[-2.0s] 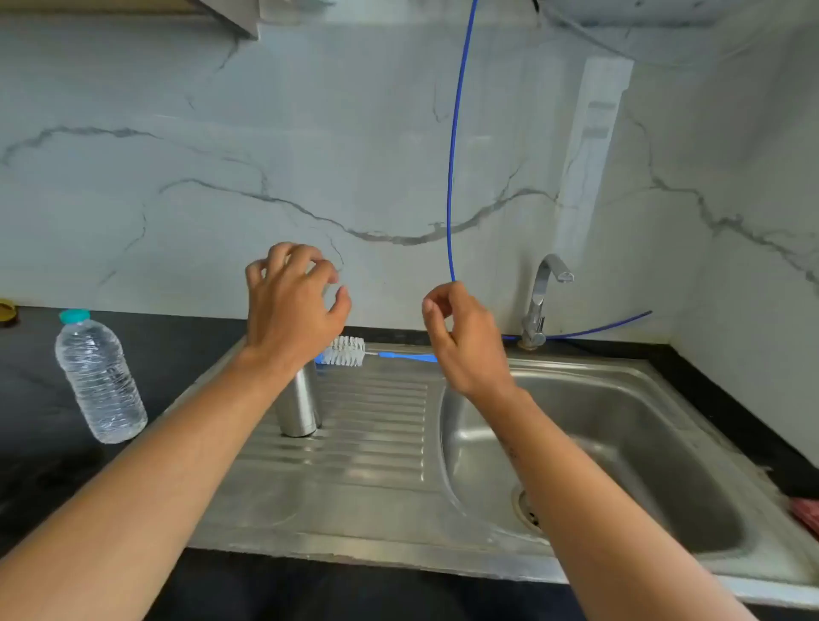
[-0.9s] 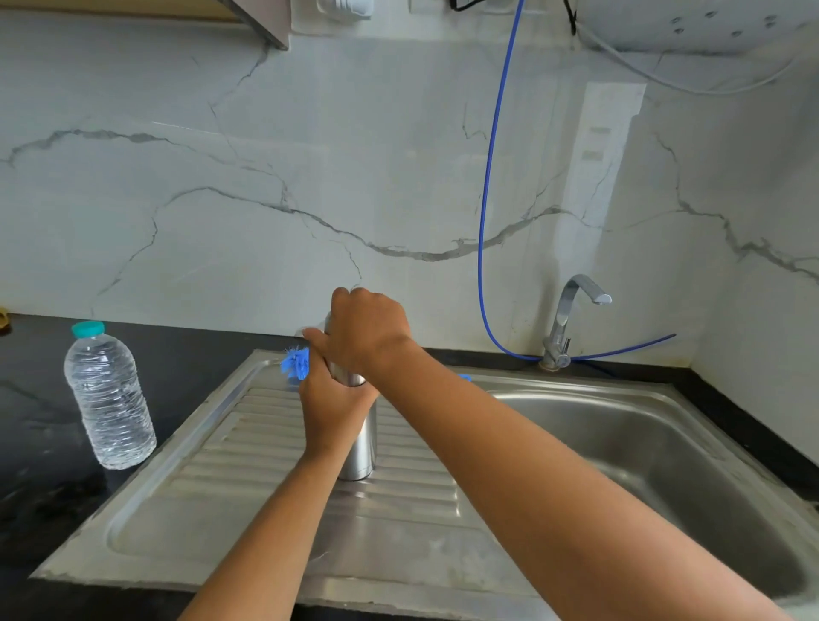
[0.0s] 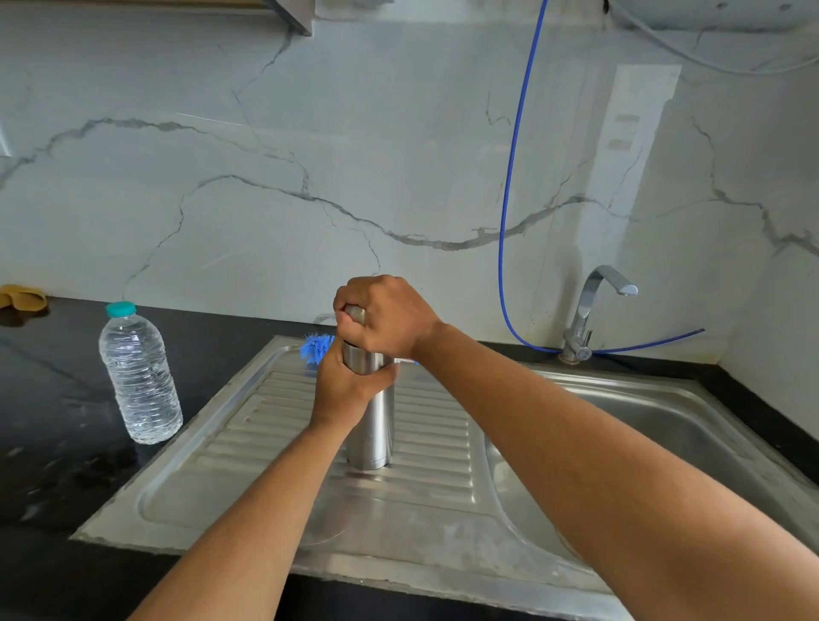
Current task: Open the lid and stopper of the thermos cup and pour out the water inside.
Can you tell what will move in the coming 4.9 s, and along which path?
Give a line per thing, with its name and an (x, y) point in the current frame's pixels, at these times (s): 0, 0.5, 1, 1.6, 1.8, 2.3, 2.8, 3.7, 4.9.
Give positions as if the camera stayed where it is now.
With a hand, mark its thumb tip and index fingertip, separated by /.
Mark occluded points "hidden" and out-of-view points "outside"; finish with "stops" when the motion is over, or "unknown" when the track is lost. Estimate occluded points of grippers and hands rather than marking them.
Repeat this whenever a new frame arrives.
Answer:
steel thermos body: (369, 410) (372, 411) (372, 409) (373, 409) (372, 410) (372, 410) (371, 410) (371, 406) (317, 404)
steel cup-shaped thermos lid: (361, 325) (370, 322) (370, 322) (371, 321) (373, 323) (372, 323) (371, 323) (435, 254) (439, 439)
left hand: (398, 368)/(379, 340) (401, 364)/(377, 333) (401, 365)/(378, 335) (402, 365)/(378, 336) (401, 365)/(375, 335) (401, 366)/(378, 337) (402, 365)/(377, 334) (399, 367)/(378, 341) (346, 363)/(316, 336)
right hand: (342, 311)/(342, 317) (324, 311)/(387, 319) (335, 321)/(379, 308) (365, 335)/(348, 306) (345, 322)/(386, 308) (358, 323)/(365, 299) (353, 330)/(342, 307) (407, 256)/(442, 256) (370, 312)/(389, 302)

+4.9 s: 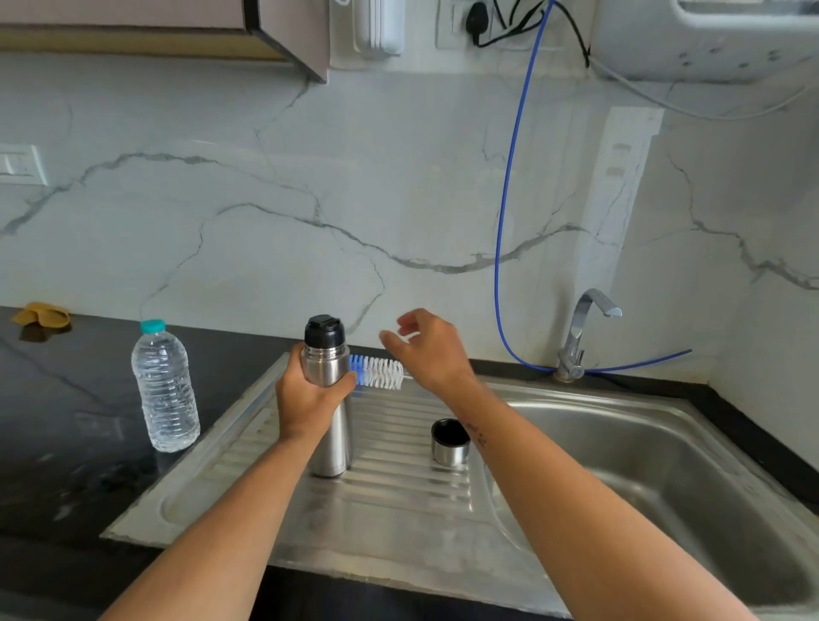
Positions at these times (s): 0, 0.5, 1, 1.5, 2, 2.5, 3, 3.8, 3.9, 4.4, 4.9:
steel thermos body: (329, 412) (314, 411) stops
black thermos stopper: (324, 332) (310, 330) (310, 333) (310, 335) (309, 330) stops
right hand: (377, 330)/(394, 321) (273, 331)/(326, 327) (284, 314)/(311, 320) (274, 321)/(315, 330) (291, 338)/(312, 328) (280, 325)/(320, 321) (281, 328)/(317, 312) (294, 340)/(315, 326) (314, 343)/(302, 331) (294, 336)/(312, 324) (303, 340)/(295, 327)

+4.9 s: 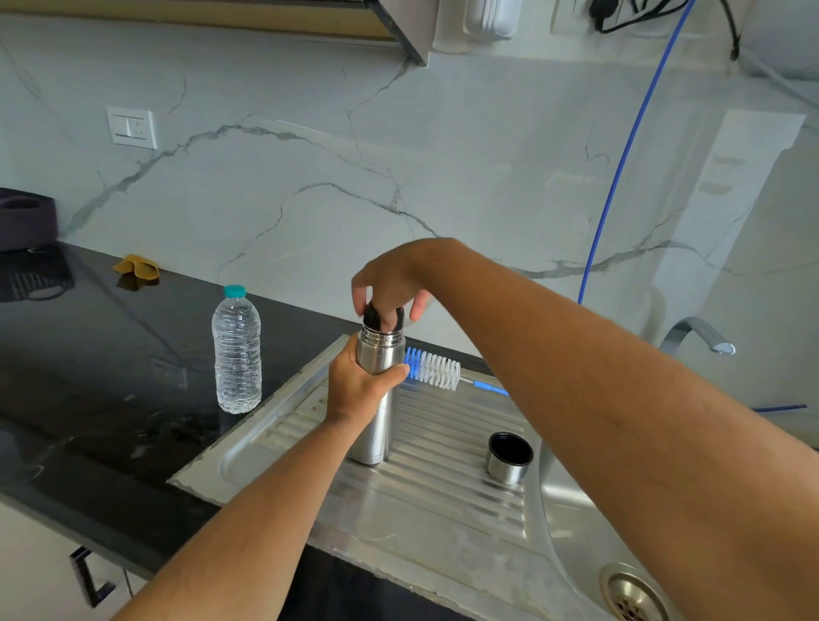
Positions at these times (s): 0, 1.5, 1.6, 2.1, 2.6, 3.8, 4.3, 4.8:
steel thermos body: (375, 399) (376, 391) (376, 391) (376, 391) (374, 391) (718, 519) (699, 506) (699, 529)
black thermos stopper: (383, 315) (455, 398) (446, 416) (438, 437) stops
left hand: (406, 368)/(389, 347) (407, 369)/(388, 348) (407, 369)/(388, 348) (407, 369)/(388, 348) (407, 373)/(389, 353) (751, 504)/(700, 465) (613, 572)/(589, 563) (590, 579)/(571, 581)
right hand: (377, 327)/(369, 312) (444, 413)/(444, 382) (437, 431)/(438, 399) (431, 452)/(433, 419) (409, 428)/(422, 390) (672, 519)/(703, 482) (680, 536)/(694, 481) (679, 549)/(678, 484)

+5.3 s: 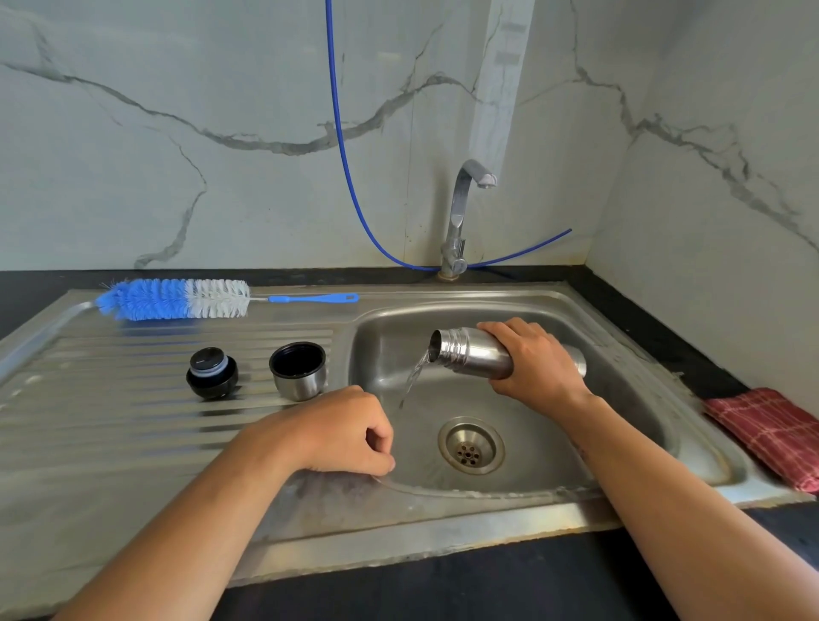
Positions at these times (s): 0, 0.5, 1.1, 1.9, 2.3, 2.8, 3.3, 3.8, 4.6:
steel thermos body: (505, 356) (510, 353) (511, 348) (516, 339) (514, 337) (516, 334) (513, 332) (508, 330) (498, 332)
right hand: (492, 381)/(483, 323) (496, 376)/(485, 320) (500, 371)/(487, 316) (509, 365)/(490, 312) (509, 361)/(488, 311) (511, 358)/(488, 310) (505, 358)/(482, 311) (499, 355)/(472, 313) (489, 362)/(450, 327)

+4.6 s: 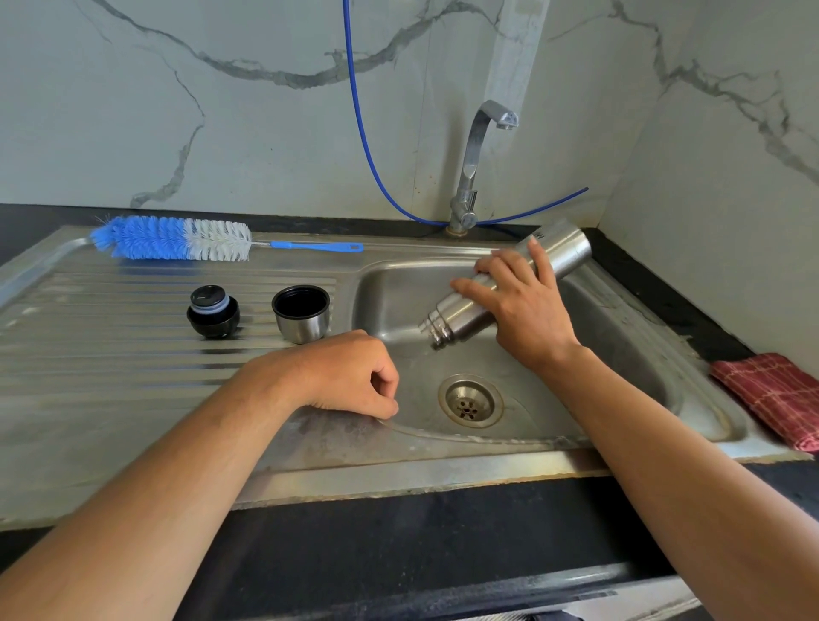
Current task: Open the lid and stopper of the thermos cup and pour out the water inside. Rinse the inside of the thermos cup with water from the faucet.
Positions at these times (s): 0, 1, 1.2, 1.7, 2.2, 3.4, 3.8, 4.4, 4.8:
steel thermos body: (507, 284) (497, 288) (491, 254) (479, 281) stops
chrome faucet handle: (468, 206) (468, 206) (468, 206) (468, 206) (472, 200) (447, 218) stops
left hand: (396, 411)/(379, 419) (394, 410)/(379, 418) (398, 402)/(390, 407) (447, 200)/(451, 196) (484, 193)/(480, 193) (443, 225)/(438, 217) stops
right hand: (496, 315)/(458, 277) (491, 311)/(478, 254) (466, 273)/(489, 229) (457, 280)/(486, 260) (454, 280)/(484, 256) (449, 272)/(480, 252) stops

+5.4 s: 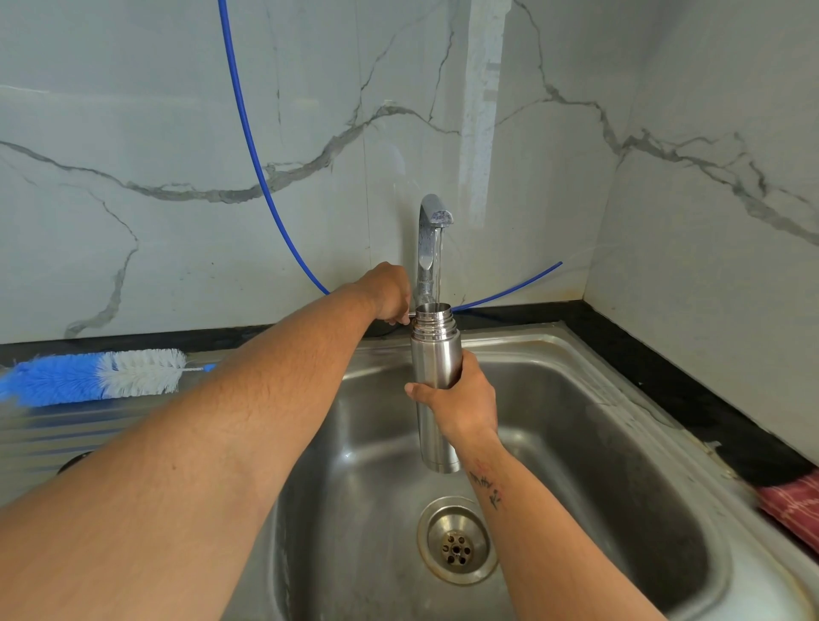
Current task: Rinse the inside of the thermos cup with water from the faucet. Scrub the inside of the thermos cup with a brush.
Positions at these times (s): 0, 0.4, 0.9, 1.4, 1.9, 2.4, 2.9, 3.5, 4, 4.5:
steel thermos body: (439, 389) (439, 390) (440, 390) (441, 390) (440, 391) (443, 388) (409, 367) (309, 337) (195, 289) (192, 288)
chrome faucet handle: (408, 315) (408, 315) (409, 315) (412, 306) (425, 294) stops
left hand: (403, 325)/(400, 319) (404, 326)/(399, 320) (397, 322)/(399, 322) (395, 302)/(400, 309) (420, 286)/(421, 288) (409, 288)/(413, 279) (419, 445)/(363, 373) (348, 404)/(303, 359) (249, 353)/(198, 322) (247, 351)/(196, 322)
right hand: (407, 387)/(445, 354) (408, 386)/(445, 354) (408, 385)/(445, 353) (410, 385)/(446, 351) (409, 385)/(448, 351) (412, 381)/(450, 352) (382, 350)/(401, 330) (406, 303)/(374, 321) (304, 361)/(299, 341) (341, 358)/(323, 355)

